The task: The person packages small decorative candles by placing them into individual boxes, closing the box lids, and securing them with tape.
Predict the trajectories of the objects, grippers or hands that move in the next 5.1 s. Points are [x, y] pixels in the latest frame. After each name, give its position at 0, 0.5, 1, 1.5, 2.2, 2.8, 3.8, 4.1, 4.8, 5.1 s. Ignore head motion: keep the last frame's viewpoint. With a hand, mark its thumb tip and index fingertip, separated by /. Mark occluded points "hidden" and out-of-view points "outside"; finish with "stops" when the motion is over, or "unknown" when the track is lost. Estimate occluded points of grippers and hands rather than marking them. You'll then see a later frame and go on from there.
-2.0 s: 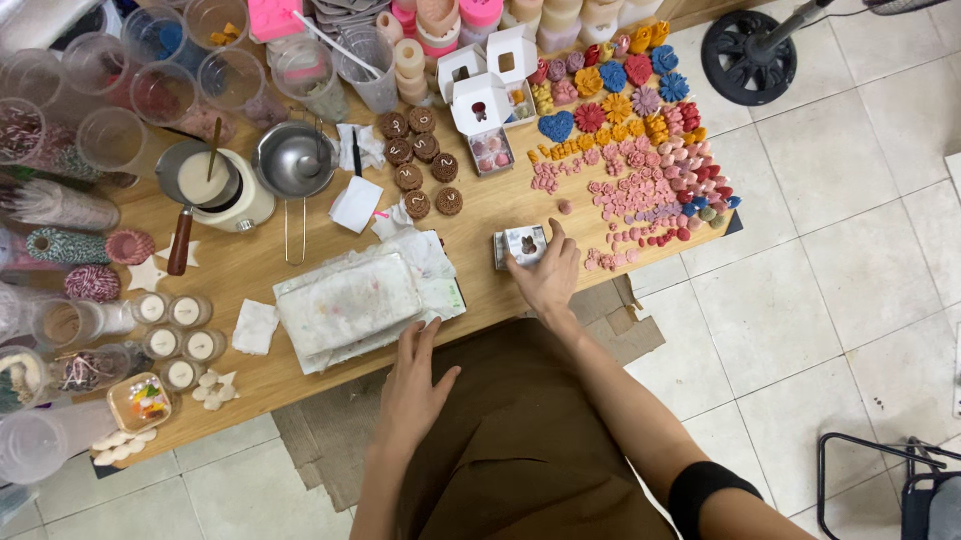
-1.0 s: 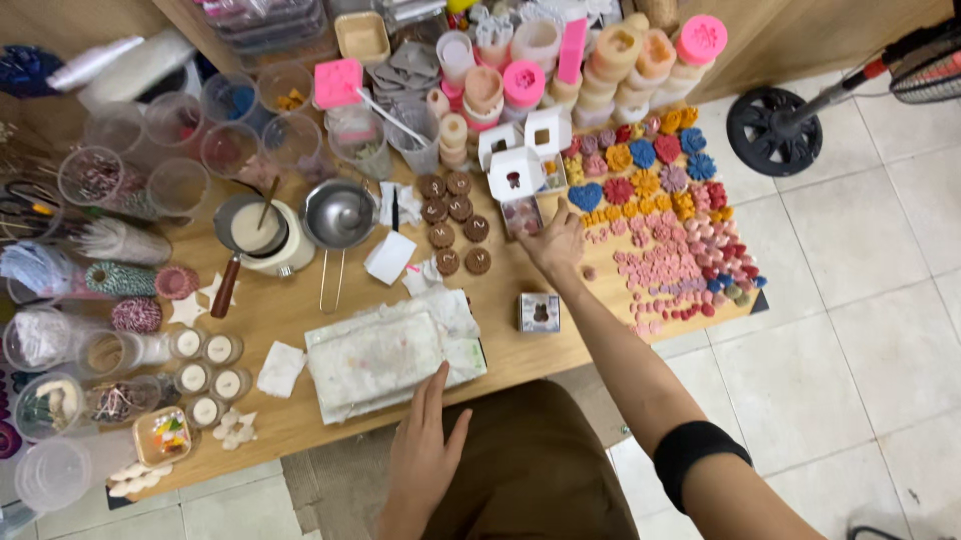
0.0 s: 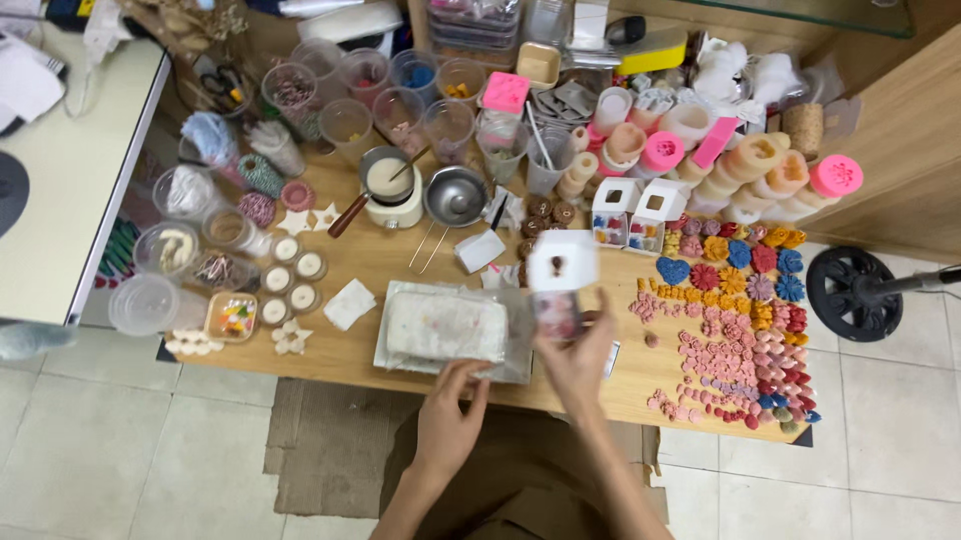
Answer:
open white box of pink candles: [559, 289] [435, 308] [446, 299] stops
left hand: [485, 384]/[485, 365] [422, 356]/[407, 335] [424, 348]/[409, 326] [431, 322]/[426, 310] [440, 309]/[436, 307] [440, 316]/[438, 309] [440, 308]/[433, 308] [440, 309]/[433, 315] [442, 329]/[439, 316] [438, 325]/[439, 317]
right hand: [539, 329]/[602, 291] [430, 348]/[477, 296] [486, 339]/[500, 311] [475, 315]/[478, 305] [467, 319]/[466, 307] [454, 317]/[452, 306] [482, 303]/[487, 296] [469, 311]/[473, 303] stops

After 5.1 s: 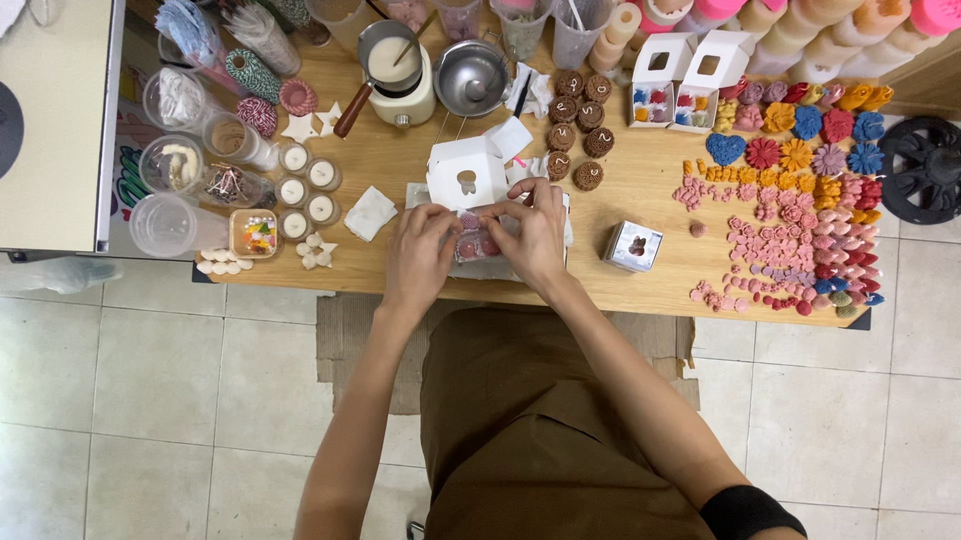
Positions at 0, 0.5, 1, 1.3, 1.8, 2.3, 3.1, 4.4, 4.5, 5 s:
left hand: [456, 237]/[457, 228] [459, 232]/[459, 212] [466, 240]/[464, 208] [464, 238]/[459, 218] [474, 234]/[469, 210] [484, 220]/[480, 213] stops
right hand: [488, 224]/[488, 212] [481, 222]/[484, 210] [481, 225]/[479, 212] [479, 226]/[479, 215] [505, 218]/[505, 201] [521, 227]/[522, 215] [517, 230]/[518, 216] [506, 222]/[508, 212] stops

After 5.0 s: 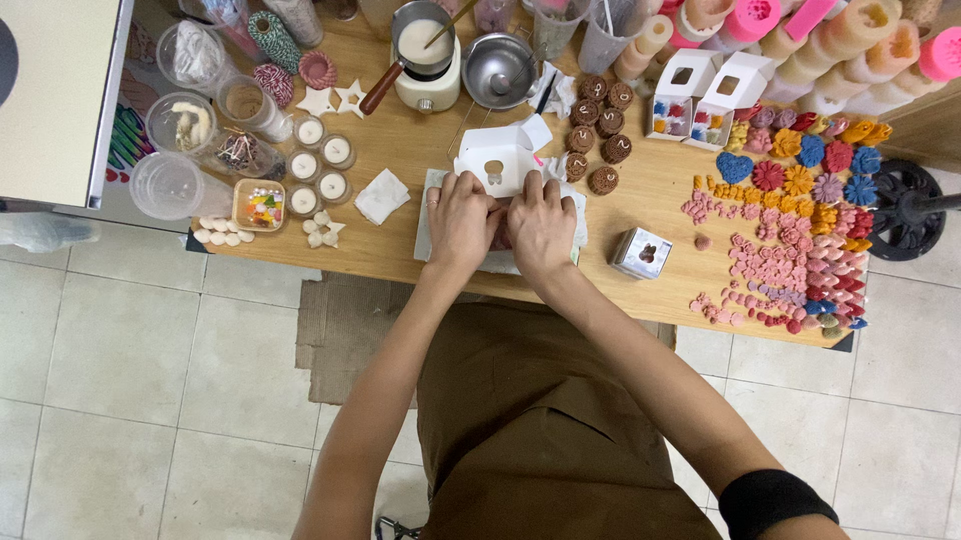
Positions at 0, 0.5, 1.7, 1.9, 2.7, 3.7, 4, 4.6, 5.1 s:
small round pink candle: hidden hidden [513, 230] [527, 229] [500, 230] [499, 238] [497, 240] [495, 241] hidden
left hand: [501, 216]/[496, 209] [504, 213]/[496, 209] [484, 258]/[484, 239] [464, 264]/[483, 238] [461, 250]/[479, 242] [465, 248]/[482, 241] [472, 250]/[486, 237] [466, 244]/[461, 233] [518, 245]/[511, 230]
right hand: [522, 221]/[528, 210] [523, 218]/[531, 205] [521, 227]/[521, 220] [544, 225]/[548, 220] [510, 227]/[514, 221] [512, 237]/[517, 233] [504, 242]/[510, 235] [535, 228]/[539, 216] [550, 239]/[551, 229]

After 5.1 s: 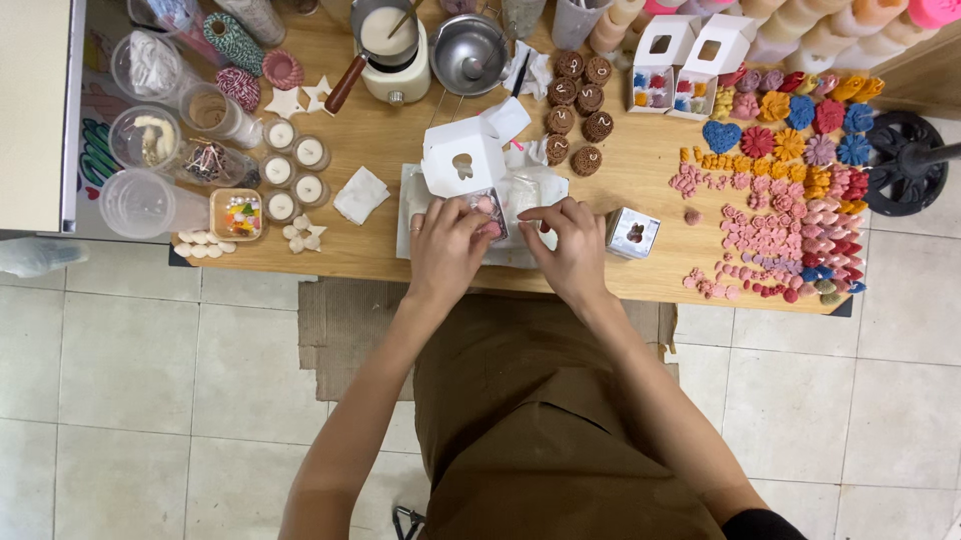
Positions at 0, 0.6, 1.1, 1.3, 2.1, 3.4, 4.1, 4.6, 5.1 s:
right hand: [525, 227]/[525, 217] [514, 233]/[516, 222] [508, 243]/[501, 227] [507, 244]/[507, 233] [513, 245]/[499, 228] [517, 253]/[501, 238] [509, 230]/[517, 228] [507, 229]/[517, 236] [523, 238]/[521, 230]

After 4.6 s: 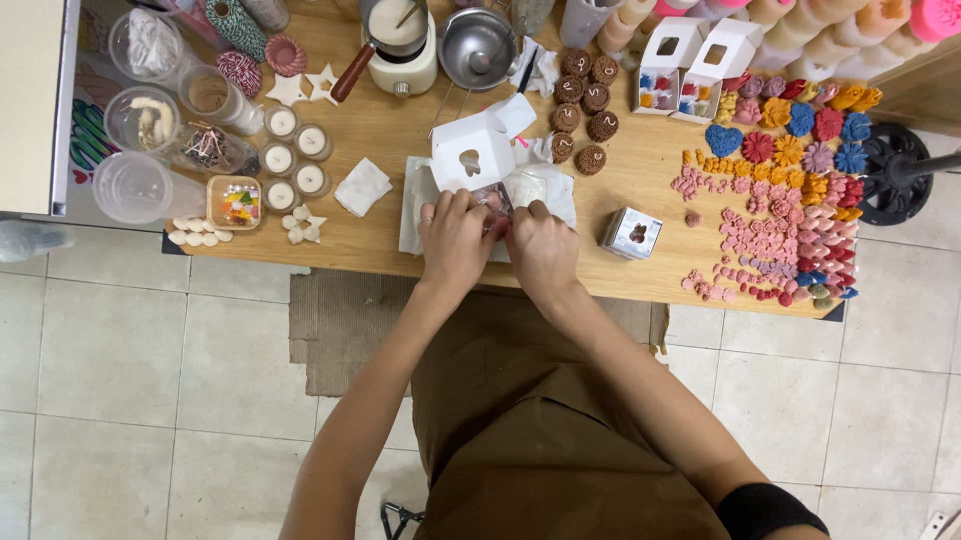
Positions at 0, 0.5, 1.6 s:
right hand: [510, 223]/[521, 230] [525, 232]/[524, 224] [536, 214]/[539, 204]

